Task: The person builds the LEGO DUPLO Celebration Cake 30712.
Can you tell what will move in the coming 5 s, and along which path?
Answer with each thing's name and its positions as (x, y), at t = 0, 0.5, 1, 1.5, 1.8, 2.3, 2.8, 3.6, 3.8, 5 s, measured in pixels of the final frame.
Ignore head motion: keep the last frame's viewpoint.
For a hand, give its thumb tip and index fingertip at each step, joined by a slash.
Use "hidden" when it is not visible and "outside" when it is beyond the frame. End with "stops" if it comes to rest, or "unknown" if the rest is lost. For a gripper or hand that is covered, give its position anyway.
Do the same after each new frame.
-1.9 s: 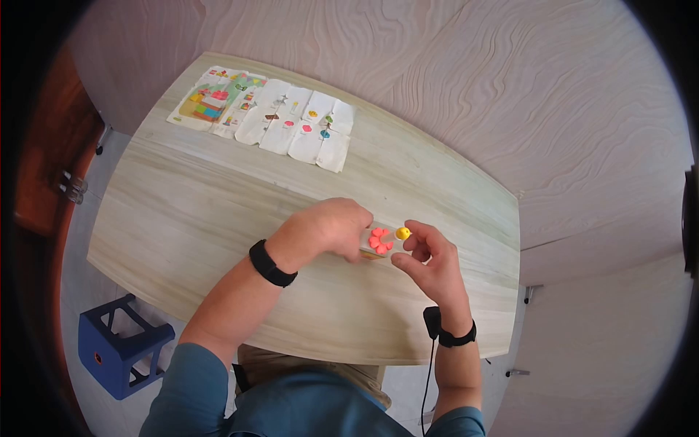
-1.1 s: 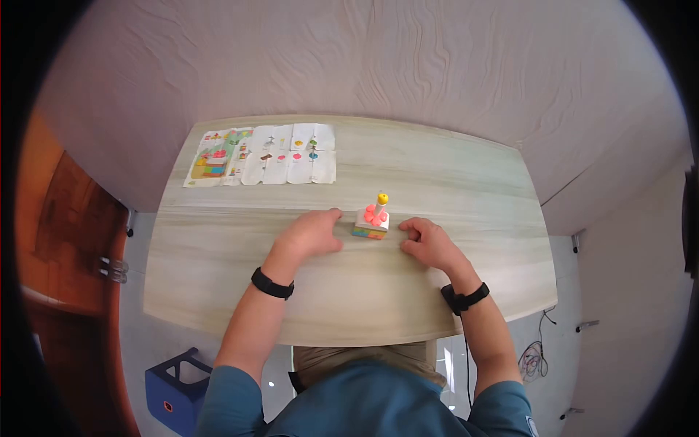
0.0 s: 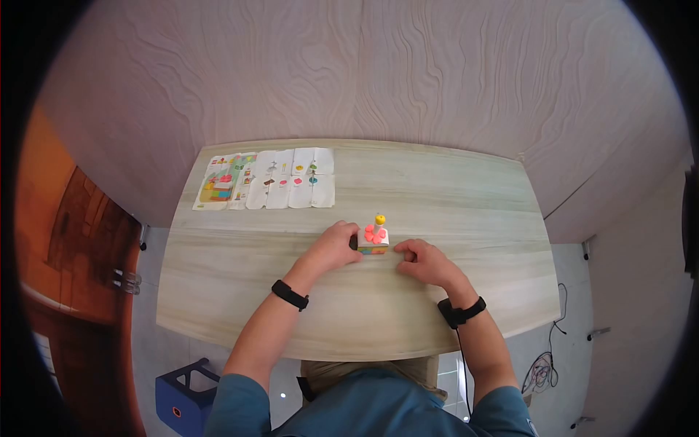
white candle with yellow flame: (379, 224) (375, 209) (399, 198) (364, 200) stops
coral flower piece: (375, 235) (370, 226) (377, 229) (376, 231) (378, 226) (401, 222) hidden hidden hidden (403, 234)
white curved brick: (372, 240) (361, 227) (383, 229) (366, 230) (366, 233) (370, 227) (375, 217) (384, 208) (383, 209) (406, 220)
brown 2x4 plate: hidden hidden hidden hidden hidden (371, 238) (368, 226) (377, 214) (376, 215) (358, 223)
lime green brick: hidden hidden hidden hidden hidden hidden (362, 226) (369, 238) (365, 245) (363, 243)
left hand: (359, 255)/(357, 234) (378, 239)/(373, 213) (377, 243)/(382, 219) (377, 247)/(375, 231) (372, 248)/(373, 234) (369, 243)/(367, 227) (375, 240)/(378, 212) (375, 250)/(374, 230) (369, 257)/(374, 232) (351, 219)/(348, 202)
right hand: (402, 264)/(400, 248) (374, 224)/(370, 201) (403, 214)/(403, 203) (387, 233)/(384, 210) (378, 234)/(370, 219) (402, 223)/(404, 213) (381, 226)/(381, 209) (392, 219)/(390, 199) (391, 220)/(389, 200) (419, 224)/(418, 208)

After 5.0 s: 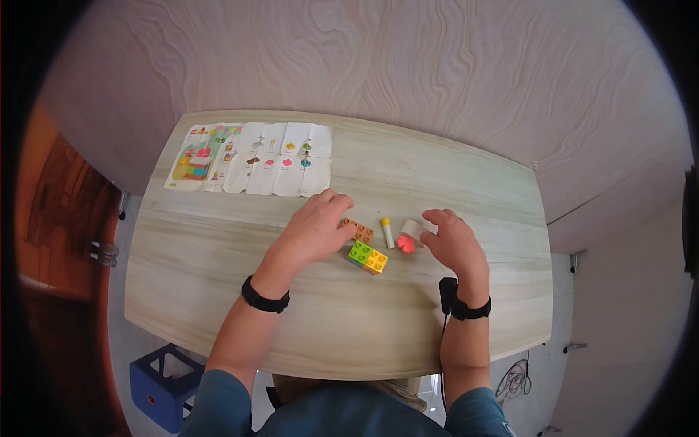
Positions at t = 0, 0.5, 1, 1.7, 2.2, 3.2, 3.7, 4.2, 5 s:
brown 2x4 plate: (358, 231) hidden hidden (359, 216) stops
brown 2x4 plate: hidden hidden hidden hidden hidden hidden (351, 227) (358, 220) (373, 254)
lime green brick: (360, 252) (365, 242) (372, 232) (382, 246) (353, 236) hidden hidden hidden (350, 226)
yellow brick: (376, 261) (379, 248) (389, 237) (398, 249) (396, 256) (384, 247) (378, 242) stops
blue brick: hidden hidden (359, 234) (354, 258) (352, 257) (356, 244) (366, 228) (371, 218) (428, 252)
coral square brick: hidden hidden hidden (366, 271) (364, 271) (371, 252) (382, 259) (393, 265) (390, 256)
left hand: (348, 222)/(347, 200) (361, 260)/(360, 235) (372, 258)/(368, 232) (354, 270)/(360, 241) (347, 236)/(354, 224) (354, 250)/(349, 236) (363, 251)/(368, 219) (363, 235)/(376, 195) (368, 270)/(393, 229)
right hand: (427, 234)/(427, 215) (371, 259)/(368, 230) (379, 250)/(378, 226) (390, 258)/(389, 232) (401, 262)/(396, 246) (366, 259)/(363, 236) (383, 238)/(379, 228) (396, 267)/(396, 260) (428, 254)/(422, 231)

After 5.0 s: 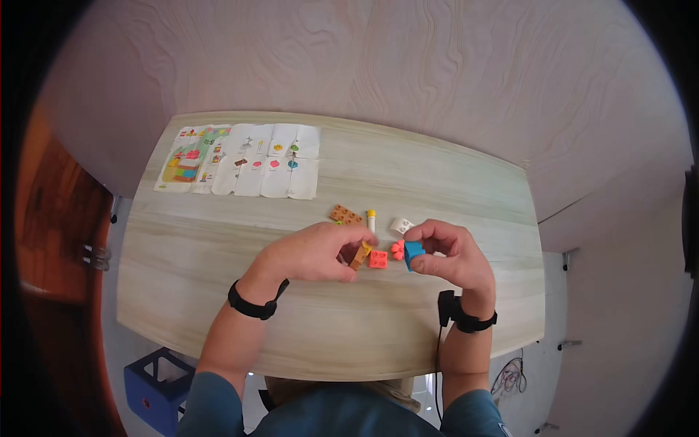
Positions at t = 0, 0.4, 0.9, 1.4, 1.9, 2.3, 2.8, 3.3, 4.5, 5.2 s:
brown 2x4 plate: (359, 257) (347, 274) (345, 279) (353, 285) (353, 285) (354, 287) hidden hidden hidden (355, 283)
blue brick: (414, 255) (412, 263) (403, 265) (399, 250) (399, 248) (369, 277) (342, 284) (344, 289) (349, 279) (378, 293)
left hand: (354, 272)/(379, 231) (341, 284)/(350, 267) (333, 277)/(339, 262) (342, 281)/(342, 264) (338, 283)/(344, 269) (336, 276)/(345, 267) (330, 272)/(335, 267) (331, 278)/(336, 273) (331, 286)/(344, 273) (332, 271)/(340, 262)
right hand: (414, 256)/(408, 233) (414, 268)/(416, 251) (408, 273)/(412, 257) (406, 255)/(406, 245) (400, 256)/(409, 247) (377, 283)/(378, 270) (348, 289)/(344, 278) (348, 291)/(343, 282) (350, 289)/(355, 277) (386, 300)/(384, 284)

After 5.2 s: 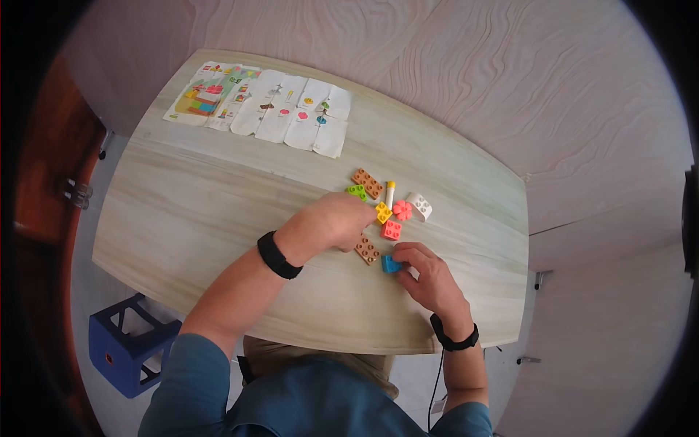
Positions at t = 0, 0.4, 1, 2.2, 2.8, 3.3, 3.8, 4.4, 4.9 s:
blue brick: (391, 263) (395, 263) (360, 247) (365, 235) (374, 238) (367, 239) stops
coral square brick: (392, 231) (392, 231) (392, 231) (392, 231) (392, 231) (393, 230) (391, 237) (382, 244) (381, 247)
left hand: (345, 234)/(355, 227) (340, 238)/(350, 228) (339, 236)/(348, 232) (351, 234)/(364, 224) (362, 236)/(367, 223) (351, 245)/(356, 227) (347, 244)/(353, 228) (349, 249)/(353, 230) (345, 251)/(349, 233)
right hand: (397, 272)/(398, 256) (394, 274)/(400, 254) (365, 259)/(367, 244) (378, 264)/(387, 246) (374, 259)/(379, 249) (398, 236)/(401, 225) (401, 238)/(398, 226) (384, 252)/(386, 237) (389, 250)/(390, 237)

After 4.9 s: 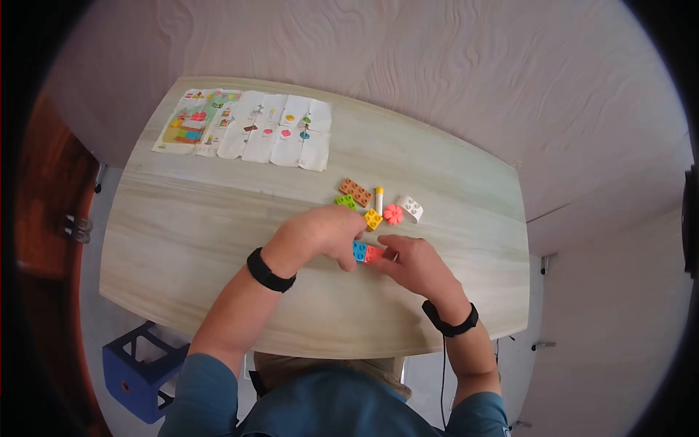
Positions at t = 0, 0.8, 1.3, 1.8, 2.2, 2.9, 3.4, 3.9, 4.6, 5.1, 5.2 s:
lime green brick: (345, 202) (348, 208) (350, 204) (346, 198) (346, 198) (346, 198) (346, 198) (346, 198) (346, 210) (385, 223) (386, 241)
yellow brick: (372, 220) (379, 222) (387, 241) (383, 242) (388, 232) (396, 229) (395, 230) (357, 249) stops
left hand: (340, 262)/(342, 243) (339, 216)/(342, 202) (338, 206)/(348, 189) (382, 257)/(391, 233) (384, 247)/(387, 220) (391, 231)/(418, 215) (375, 214)/(382, 206) (337, 238)/(348, 238) (321, 209)/(320, 209) (341, 242)/(352, 216) (346, 257)/(362, 225)
right hand: (382, 256)/(382, 243) (381, 229)/(374, 205) (397, 249)/(384, 217) (390, 250)/(387, 213) (388, 250)/(397, 208) (392, 249)/(411, 209) (395, 240)/(398, 217) (361, 260)/(363, 248) (359, 207)/(348, 196) (383, 230)/(385, 206) (385, 252)/(387, 226)

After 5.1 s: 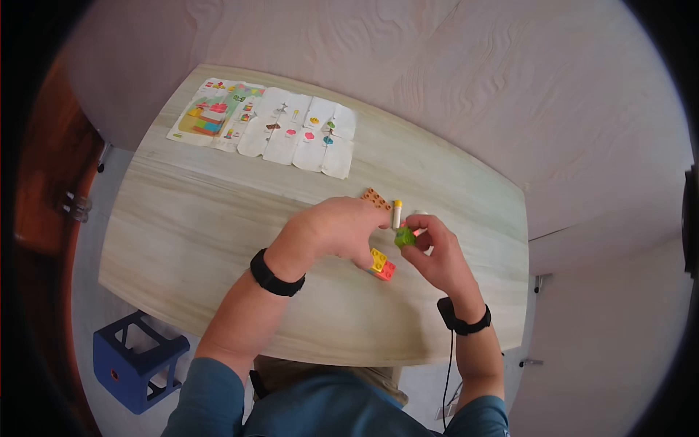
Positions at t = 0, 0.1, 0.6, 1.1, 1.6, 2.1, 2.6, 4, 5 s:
coral flower piece: (410, 227) (410, 227) (410, 227) (410, 227) (410, 227) (410, 227) (410, 227) (398, 237) (417, 241)
brown 2x4 plate: (376, 199) (376, 199) (376, 199) (376, 199) (382, 203) (405, 244) (390, 262) (384, 252) (388, 252)
lime green brick: (404, 237) (403, 255) (392, 269) (392, 264) (392, 264) (393, 266) hidden hidden hidden
left hand: (363, 254)/(373, 228) (365, 268)/(382, 238) (361, 271)/(362, 255) (362, 270)/(360, 252) (363, 268)/(360, 252) (362, 274)/(361, 251) (364, 273)/(364, 250) (354, 247)/(359, 238) (363, 264)/(373, 243)
right hand: (403, 245)/(407, 222) (403, 266)/(408, 241) (393, 278)/(394, 254) (425, 246)/(424, 232) (393, 213)/(393, 202) (412, 256)/(414, 243) (397, 273)/(395, 256) (400, 245)/(404, 235) (413, 250)/(420, 231)

